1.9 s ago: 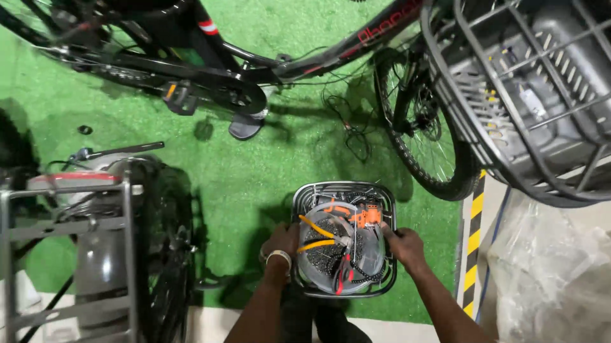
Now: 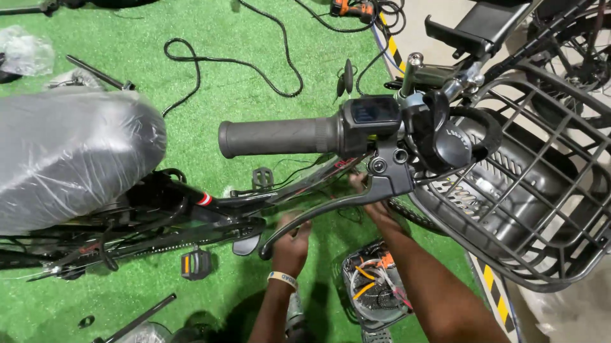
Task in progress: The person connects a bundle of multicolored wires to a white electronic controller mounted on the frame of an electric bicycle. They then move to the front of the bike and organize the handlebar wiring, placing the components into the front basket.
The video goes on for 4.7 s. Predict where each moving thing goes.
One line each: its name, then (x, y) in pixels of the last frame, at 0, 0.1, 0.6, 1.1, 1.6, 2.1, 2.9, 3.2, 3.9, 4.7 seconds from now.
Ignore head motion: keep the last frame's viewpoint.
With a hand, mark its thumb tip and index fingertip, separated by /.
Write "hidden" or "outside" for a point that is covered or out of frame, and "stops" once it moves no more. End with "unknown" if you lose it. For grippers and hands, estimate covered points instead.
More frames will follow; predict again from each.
thin black cable with connector: (344, 212) (337, 214) (368, 281) (324, 342) (312, 328) (295, 281) (312, 340) (309, 324) (286, 282) (210, 294)
left hand: (309, 219)/(308, 216) (311, 222)/(308, 220) (359, 293)/(354, 300) (291, 283)/(305, 280) (198, 315)/(215, 314) (141, 281)/(145, 291) (296, 303)/(306, 307) (318, 320)/(283, 305) (155, 328)/(166, 334) (175, 338)/outside
right hand: (373, 176)/(368, 174) (366, 188)/(352, 189) (417, 254)/(403, 263) outside (413, 294)/(404, 291) (404, 298)/(411, 307) (336, 298)/(333, 318) (337, 298)/(298, 295) (387, 255)/(435, 251) (290, 229)/(286, 230)

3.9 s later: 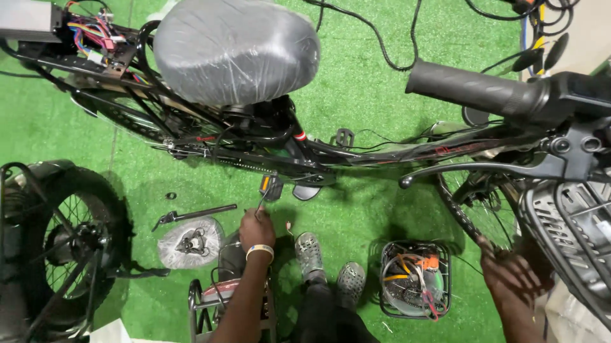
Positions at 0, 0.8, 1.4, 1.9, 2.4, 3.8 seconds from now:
thin black cable with connector: (368, 224) (320, 204) (282, 197) (270, 191) (188, 169) (208, 166)
left hand: (259, 210)/(261, 220) (281, 221)/(279, 227) (266, 194)/(270, 194) (261, 192)/(262, 198) (186, 177)/(199, 185) (223, 179)/(220, 177)
right hand: (461, 245)/(512, 263) (386, 182)/(387, 180) (277, 200)/(277, 200) (267, 203)/(270, 198) (185, 161)/(181, 172) (207, 161)/(214, 152)

